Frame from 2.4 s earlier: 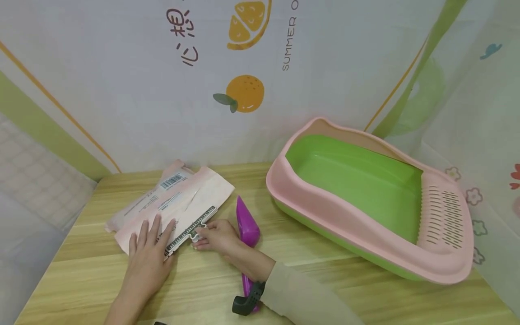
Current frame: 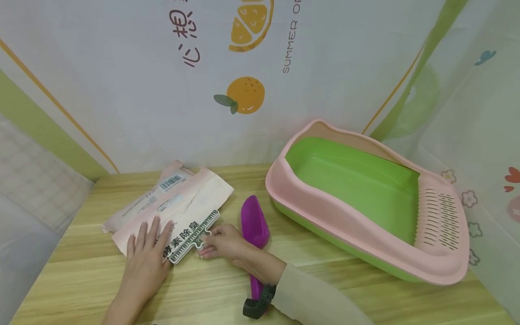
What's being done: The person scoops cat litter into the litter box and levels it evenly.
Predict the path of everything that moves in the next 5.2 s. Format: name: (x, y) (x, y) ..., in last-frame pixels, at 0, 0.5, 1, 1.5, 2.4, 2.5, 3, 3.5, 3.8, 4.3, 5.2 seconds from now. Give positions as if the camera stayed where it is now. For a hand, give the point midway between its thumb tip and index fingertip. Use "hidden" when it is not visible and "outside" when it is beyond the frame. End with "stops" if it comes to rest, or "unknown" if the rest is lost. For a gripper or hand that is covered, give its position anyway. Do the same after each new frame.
black and white bag clip: (195, 237) (202, 241) (203, 242) (205, 245) (200, 251) (200, 252) (197, 257) (193, 262) stops
purple plastic scoop: (257, 243) (261, 243) (265, 245) stops
right hand: (198, 240) (204, 242) (205, 242) (206, 244) (204, 252) (204, 252) (204, 252) (206, 212) (208, 197) (211, 183) (211, 179)

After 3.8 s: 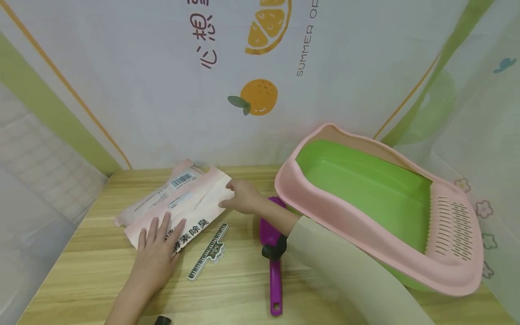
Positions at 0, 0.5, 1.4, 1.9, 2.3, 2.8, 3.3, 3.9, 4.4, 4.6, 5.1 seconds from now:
right hand: (219, 195) (221, 183) (221, 178) (227, 182) (230, 185) (236, 189) (239, 190) (241, 190) (244, 193) (246, 195) (243, 210)

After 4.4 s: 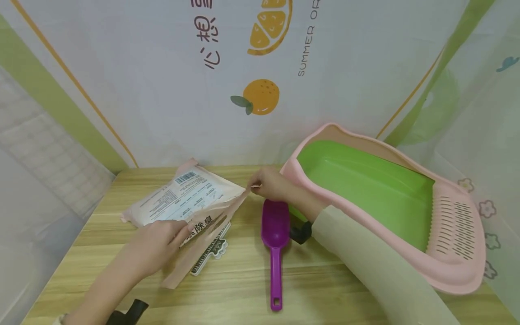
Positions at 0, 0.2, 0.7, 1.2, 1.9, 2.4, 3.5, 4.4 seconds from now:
left hand: (185, 237) (180, 227) (188, 218) (190, 226) (180, 239) (178, 234) (192, 239) (184, 239)
right hand: (246, 191) (248, 193) (244, 208) (250, 207) (242, 187) (241, 171) (240, 178) (239, 183)

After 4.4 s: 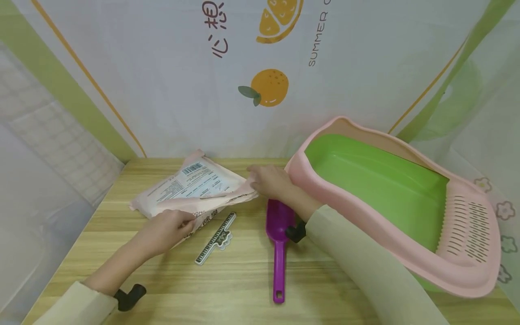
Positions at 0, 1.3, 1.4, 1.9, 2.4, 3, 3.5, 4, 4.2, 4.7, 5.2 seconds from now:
left hand: (189, 231) (193, 228) (193, 227) (189, 224) (193, 212) (191, 207) (191, 202) (185, 197) (181, 191) (171, 185) (182, 187)
right hand: (245, 176) (214, 215) (213, 216) (215, 218) (218, 223) stops

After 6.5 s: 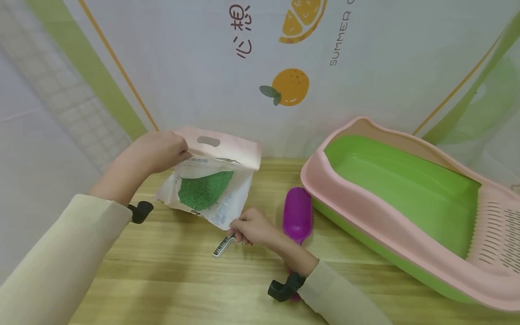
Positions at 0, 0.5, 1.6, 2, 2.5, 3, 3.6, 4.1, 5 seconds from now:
purple plastic scoop: (297, 237) (297, 237) (299, 236) (301, 237) (311, 235) (308, 233) (282, 210) (249, 193) (230, 194)
left hand: (180, 160) (178, 163) (182, 169) (183, 169) (183, 169) (182, 170) (185, 171) stops
right hand: (227, 233) (226, 233) (295, 255) (298, 256) (308, 252) (310, 250) (292, 228) (254, 206) (239, 205)

